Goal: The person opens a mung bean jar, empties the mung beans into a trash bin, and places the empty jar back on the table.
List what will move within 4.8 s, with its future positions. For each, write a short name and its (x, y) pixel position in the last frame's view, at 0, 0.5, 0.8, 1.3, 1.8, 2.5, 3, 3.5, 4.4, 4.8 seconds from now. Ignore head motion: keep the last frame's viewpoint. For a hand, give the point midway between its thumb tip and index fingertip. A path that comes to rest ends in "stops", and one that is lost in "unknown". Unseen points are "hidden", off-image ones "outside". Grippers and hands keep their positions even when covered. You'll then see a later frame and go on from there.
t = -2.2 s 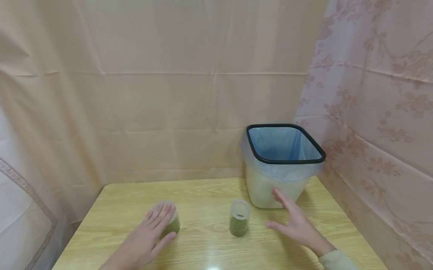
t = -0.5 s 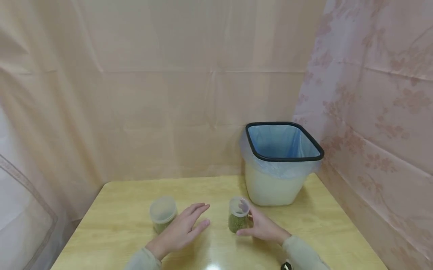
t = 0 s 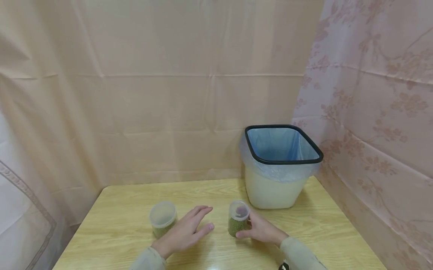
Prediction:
small clear plastic jar: (237, 222) (237, 223) (237, 224) (237, 224) (236, 224) (234, 229) (235, 231) (234, 227) stops
small translucent round lid: (239, 210) (239, 211) (237, 212) (234, 212) (229, 215) (221, 224) (221, 230) (219, 227) stops
left hand: (213, 215) (217, 215) (217, 215) (218, 215) (218, 215) (226, 223) (228, 231) (225, 228) stops
right hand: (235, 219) (234, 220) (233, 221) (235, 222) (233, 222) (230, 230) stops

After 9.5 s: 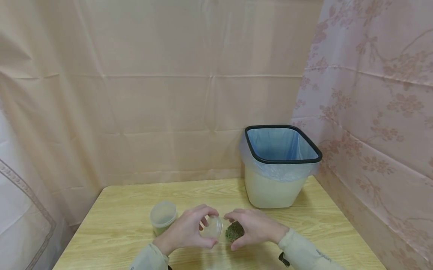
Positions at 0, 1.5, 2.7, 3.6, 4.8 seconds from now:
small clear plastic jar: (230, 230) (231, 225) (230, 219) stops
small translucent round lid: (212, 227) (214, 222) (217, 215) (217, 217) (214, 227)
left hand: (219, 228) (218, 223) (217, 215) (217, 217) (216, 227)
right hand: (228, 232) (228, 227) (227, 223) (227, 221) (231, 221)

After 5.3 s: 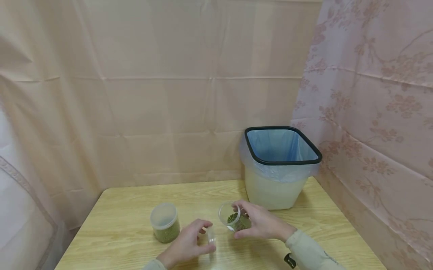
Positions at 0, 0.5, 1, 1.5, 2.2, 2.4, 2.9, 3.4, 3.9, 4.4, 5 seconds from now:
small clear plastic jar: (235, 218) (234, 219) (234, 219) (235, 220) (234, 220) (234, 220) (235, 219) (238, 218) (241, 212) (242, 196) (245, 175)
left hand: (214, 235) (214, 236) (213, 237) (211, 240) (209, 242) (208, 242) (209, 242) (211, 240) (212, 234) (212, 218) (214, 197)
right hand: (233, 220) (232, 221) (232, 222) (233, 224) (233, 224) (233, 223) (234, 223) (236, 220) (238, 213) (241, 199) (243, 180)

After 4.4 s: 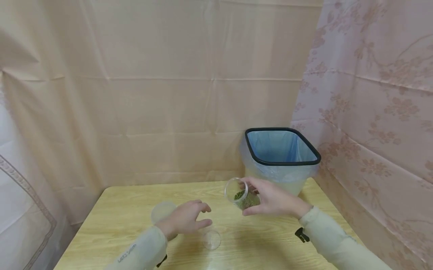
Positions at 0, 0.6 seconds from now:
small clear plastic jar: (242, 195) (245, 174)
left hand: (212, 217) (215, 196)
right hand: (240, 198) (243, 179)

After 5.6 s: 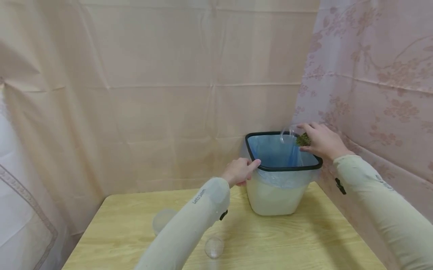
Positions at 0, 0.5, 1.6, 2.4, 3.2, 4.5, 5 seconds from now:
small clear plastic jar: (296, 137) (293, 140) (288, 144) stops
right hand: (298, 138) (295, 140) (292, 143) stops

